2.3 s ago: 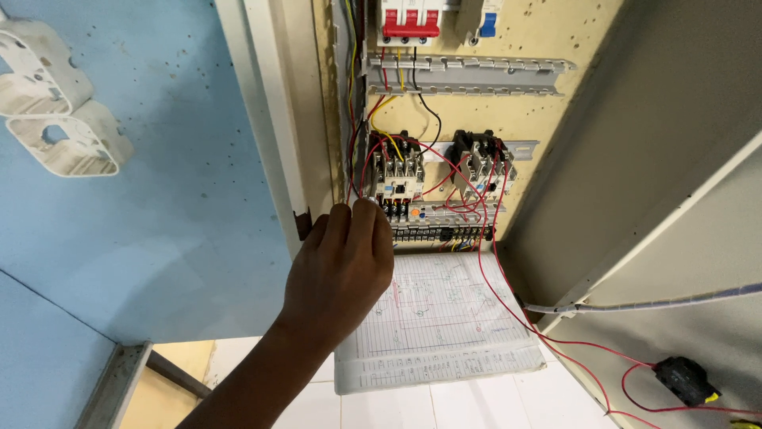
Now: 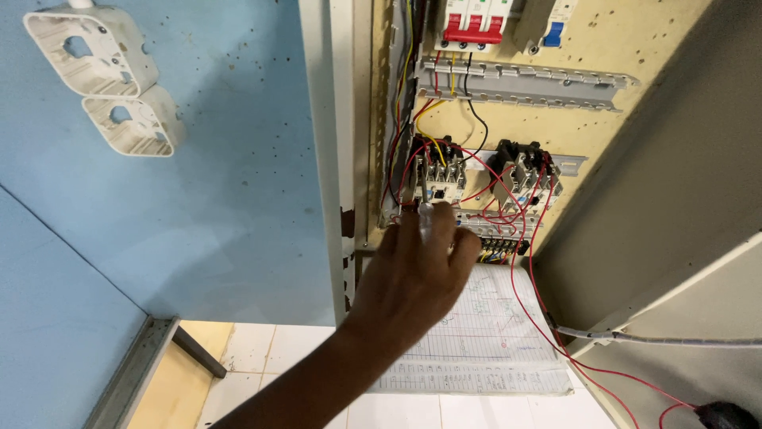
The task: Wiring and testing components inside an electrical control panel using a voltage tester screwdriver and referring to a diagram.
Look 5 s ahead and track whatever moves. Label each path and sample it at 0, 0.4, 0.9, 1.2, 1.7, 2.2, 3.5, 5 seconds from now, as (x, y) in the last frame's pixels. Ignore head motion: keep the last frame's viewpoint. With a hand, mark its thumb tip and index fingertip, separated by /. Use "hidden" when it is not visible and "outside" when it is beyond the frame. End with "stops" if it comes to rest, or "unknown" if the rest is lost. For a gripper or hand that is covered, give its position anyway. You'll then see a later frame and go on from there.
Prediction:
red wire with two black tape splices: hidden hidden hidden (486, 320) (475, 296) (465, 286) (462, 272) (493, 267)
left hand: (443, 234)/(444, 235) (440, 250)/(440, 248) (469, 240)/(463, 231) (446, 235)/(441, 223) (428, 243)/(428, 245) (420, 246)/(423, 245) (417, 244)/(421, 246) (439, 219)/(439, 220)

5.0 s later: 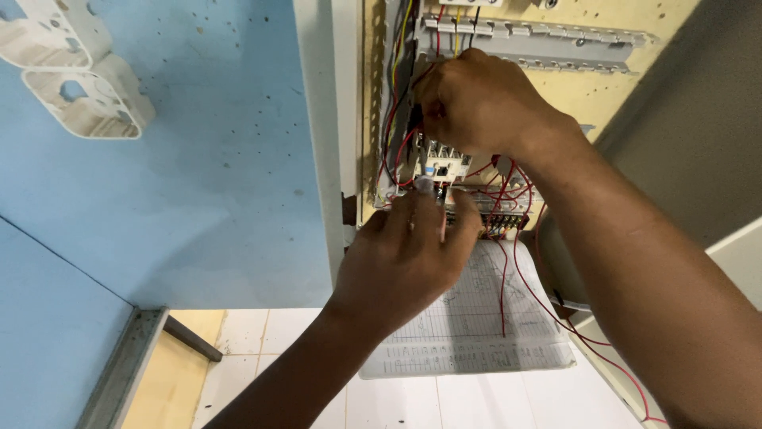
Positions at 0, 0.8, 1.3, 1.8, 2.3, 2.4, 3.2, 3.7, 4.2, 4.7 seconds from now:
clear-handled voltage tester screwdriver: (424, 186) (424, 183) (430, 187) (425, 183) (421, 174) (418, 177) (414, 161) (424, 159) (415, 155) (401, 194)
red wire with two black tape splices: (502, 248) (502, 244) (505, 248) (507, 251) (503, 250) (503, 249) (510, 256) (509, 256) (498, 252) (483, 249)
left hand: (450, 201)/(450, 202) (441, 193)/(426, 194) (429, 218)/(433, 208) (437, 226)/(436, 187) (431, 214)/(429, 202) (427, 216)/(420, 182) (455, 211)/(419, 170) (441, 199)/(418, 173) (439, 218)/(412, 197) (390, 288)/(398, 206)
right hand: (437, 121)/(444, 128) (438, 121)/(442, 134) (437, 121)/(442, 136) (434, 126)/(437, 135) (443, 125)/(446, 134) (440, 125)/(440, 133) (425, 131)/(431, 129) (430, 133)/(429, 128) (429, 132)/(426, 130) (437, 127)/(430, 127)

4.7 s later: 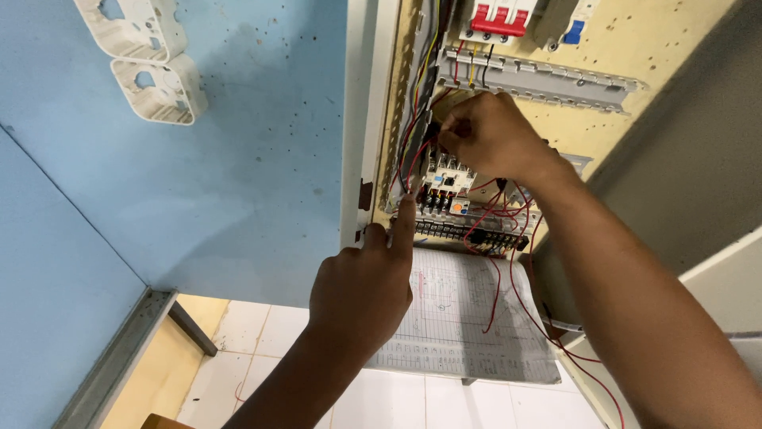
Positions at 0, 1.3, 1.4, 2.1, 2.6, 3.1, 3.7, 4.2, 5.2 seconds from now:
clear-handled voltage tester screwdriver: (411, 191) (501, 314) (500, 315) (472, 326) outside outside outside outside outside
red wire with two black tape splices: (479, 251) (494, 277) (493, 276) (575, 384) (481, 323) (463, 329) (426, 316) (371, 309) (404, 297)
left hand: (392, 272)/(407, 200) (527, 333)/(521, 332) (526, 333)/(519, 332) (493, 335)/(488, 336) outside outside outside outside outside
right hand: (448, 141)/(442, 141) (545, 419)/(527, 413) outside/(531, 421) outside outside outside outside outside outside

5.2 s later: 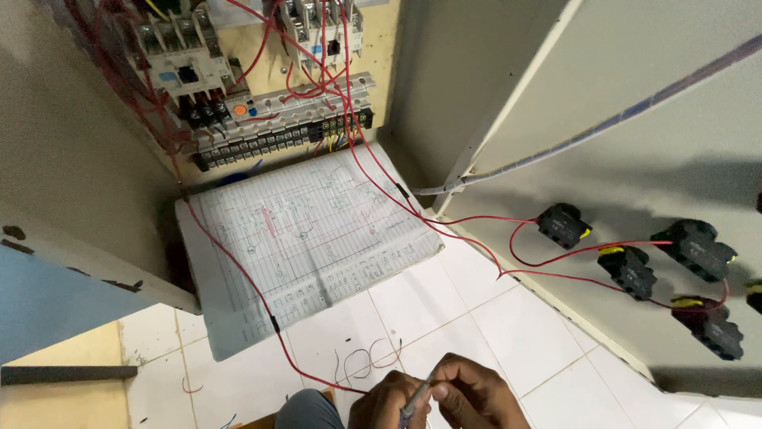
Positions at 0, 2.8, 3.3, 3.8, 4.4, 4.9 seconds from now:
clear-handled voltage tester screwdriver: (410, 408) hidden hidden hidden (589, 347) (599, 363)
red wire with two black tape splices: (236, 262) hidden hidden hidden (387, 187) (368, 180)
right hand: (436, 387)/(435, 398) (636, 286)/(626, 255) unknown

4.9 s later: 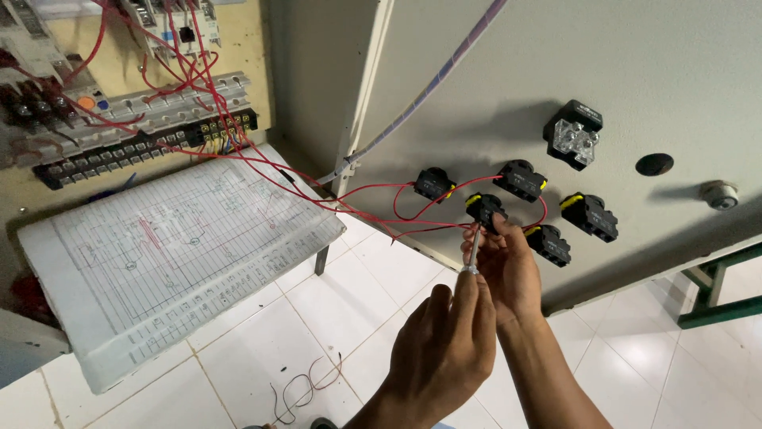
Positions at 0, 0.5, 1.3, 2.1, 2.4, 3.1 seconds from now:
red wire with two black tape splices: (256, 167) (240, 167) (238, 168) (233, 177) (233, 184) (235, 178)
left hand: (474, 299)/(476, 283) (471, 306)/(474, 282) (489, 295)/(471, 282) (490, 310)/(466, 275) (474, 304)/(465, 290) (471, 291)/(461, 295)

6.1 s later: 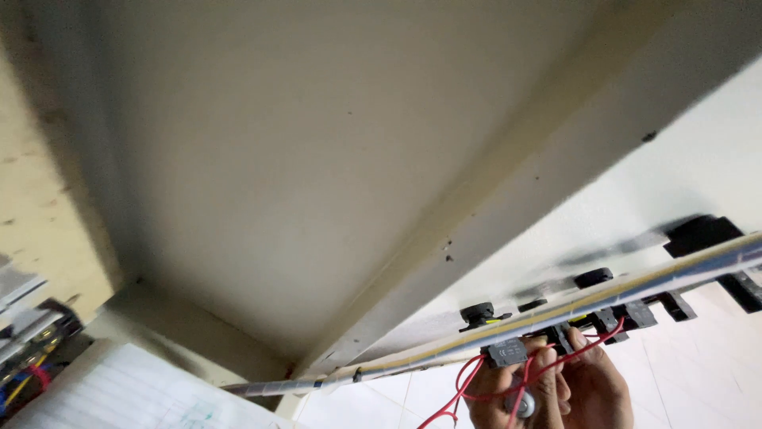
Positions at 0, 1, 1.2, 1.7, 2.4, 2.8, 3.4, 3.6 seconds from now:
clear-handled voltage tester screwdriver: (520, 403) (528, 406) (527, 405) outside outside outside outside outside
left hand: (548, 351)/(549, 348) (559, 354)/(562, 348) (559, 355)/(566, 368) (606, 414)/(601, 419) outside outside outside outside
right hand: (577, 337)/(568, 386) (556, 325)/(546, 366) (551, 325)/(540, 364) (598, 380)/outside (620, 407)/(605, 419) (596, 400)/(551, 401) stops

